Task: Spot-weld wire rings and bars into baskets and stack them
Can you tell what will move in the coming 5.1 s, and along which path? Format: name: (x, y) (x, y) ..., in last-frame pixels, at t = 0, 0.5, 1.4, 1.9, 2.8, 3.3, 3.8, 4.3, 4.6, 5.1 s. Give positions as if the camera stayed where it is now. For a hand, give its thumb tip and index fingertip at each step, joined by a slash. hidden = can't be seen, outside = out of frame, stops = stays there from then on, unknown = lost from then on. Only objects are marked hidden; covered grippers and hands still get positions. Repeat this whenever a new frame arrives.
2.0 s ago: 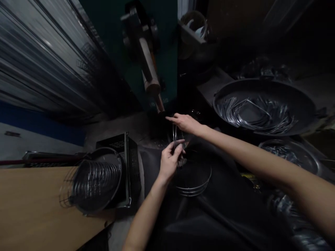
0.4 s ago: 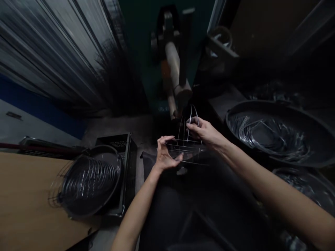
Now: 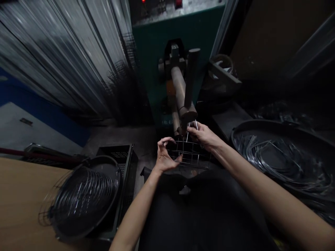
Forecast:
round wire basket with hoop handles: (188, 149) (186, 147) (180, 145) (184, 147) outside outside outside (206, 222) (203, 216) (203, 219)
left hand: (181, 155)/(170, 140) (178, 147)/(168, 131) (170, 145)/(161, 132) (173, 150)/(168, 135) (197, 175)/(195, 186) (177, 179)/(182, 169) (180, 173)/(188, 163) (172, 144)/(176, 140) (172, 140)/(175, 137) (172, 139)/(174, 138)
right hand: (184, 128)/(189, 127) (181, 123)/(188, 124) (178, 119)/(184, 122) (189, 108)/(193, 110) (255, 188)/(236, 176) (218, 185)/(205, 171) (209, 173)/(195, 162) (200, 143)/(188, 137) (199, 140)/(187, 134) (194, 139)/(188, 136)

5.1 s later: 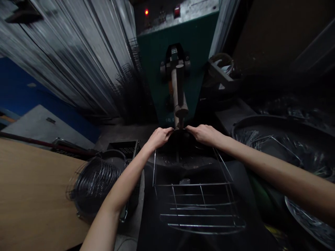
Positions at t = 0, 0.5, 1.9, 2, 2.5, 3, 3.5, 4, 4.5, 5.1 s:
round wire basket with hoop handles: (196, 197) (199, 193) (189, 171) (182, 167) (169, 178) (171, 152) (172, 148) (171, 144) stops
short metal bar: hidden hidden hidden hidden hidden hidden (190, 137) (186, 135) stops
left hand: (172, 132)/(174, 132) (175, 131)/(175, 133) (156, 175)/(168, 180) (153, 170)/(163, 173) (147, 175)/(150, 179) (152, 153)/(154, 162) (158, 149)/(159, 159) (158, 146)/(160, 155) (158, 143)/(158, 153) (157, 141)/(156, 151)
right hand: (192, 132)/(187, 130) (191, 131)/(192, 133) (232, 145)/(225, 148) (232, 149)/(222, 148) (326, 214)/(324, 210) (280, 184)/(285, 189) (191, 137)/(193, 139) (186, 137)/(189, 138) (184, 135)/(188, 135) (186, 134)/(188, 134)

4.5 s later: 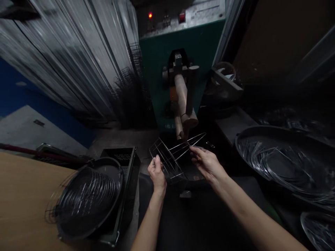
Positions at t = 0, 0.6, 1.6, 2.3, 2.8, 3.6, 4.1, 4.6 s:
round wire basket with hoop handles: (172, 156) (172, 155) (168, 156) (185, 169) (169, 165) (165, 157) (167, 158) (169, 157)
short metal bar: hidden hidden hidden hidden hidden (215, 163) (192, 148) (189, 146)
left hand: (158, 156)/(158, 166) (158, 153)/(156, 165) (157, 157)/(157, 168) (149, 168)/(158, 173) (161, 168)/(164, 171) (153, 161)/(158, 161) (149, 160)/(154, 160) (150, 157)/(155, 158)
right hand: (189, 147)/(193, 147) (191, 147)/(194, 147) (184, 175)/(183, 171) (204, 207)/(197, 206) unknown

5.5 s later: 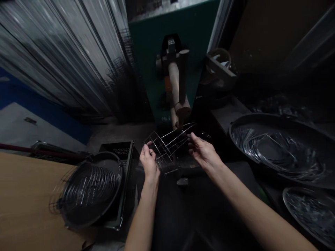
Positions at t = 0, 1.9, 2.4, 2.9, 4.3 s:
round wire basket with hoop handles: (166, 149) outside outside outside hidden
round wire basket frame: (67, 194) (67, 194) (67, 204) (103, 168) (218, 204)
left hand: (146, 142)/(151, 142) outside (75, 195)/(75, 199) (57, 177)/(77, 172) (272, 183)/(266, 167)

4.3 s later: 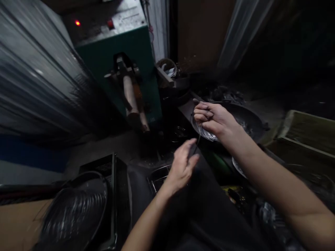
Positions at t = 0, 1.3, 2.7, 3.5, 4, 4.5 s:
round wire basket frame: (167, 183) (154, 153) (149, 144) (154, 146) (152, 148) (149, 146)
curved wire handle: (196, 125) (145, 134) (144, 130) (155, 136) (149, 137) (150, 139)
left hand: (194, 155)/(195, 145) (149, 155)/(135, 143) (142, 143)/(128, 130) (141, 142)/(129, 131) (141, 141)/(127, 129) (131, 173)/(112, 165)
right hand: (197, 100)/(204, 104) (142, 125)/(145, 123) (138, 120)/(142, 120) (153, 132)/(154, 132) (145, 134)/(148, 132) (209, 129)/(211, 127)

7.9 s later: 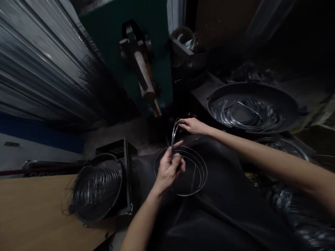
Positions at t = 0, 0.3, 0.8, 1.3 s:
round wire basket frame: (182, 171) (188, 174) stops
curved wire handle: (174, 134) (169, 135) (173, 134) (180, 138)
curved wire handle: (176, 132) (172, 135) (175, 136) (178, 140)
left hand: (178, 154)/(180, 143) (176, 143)/(178, 138) (179, 146)/(180, 146) (178, 185)/(179, 172)
right hand: (179, 124)/(176, 126) (171, 128)/(165, 124) (180, 158)/(176, 154) (169, 159)/(174, 156)

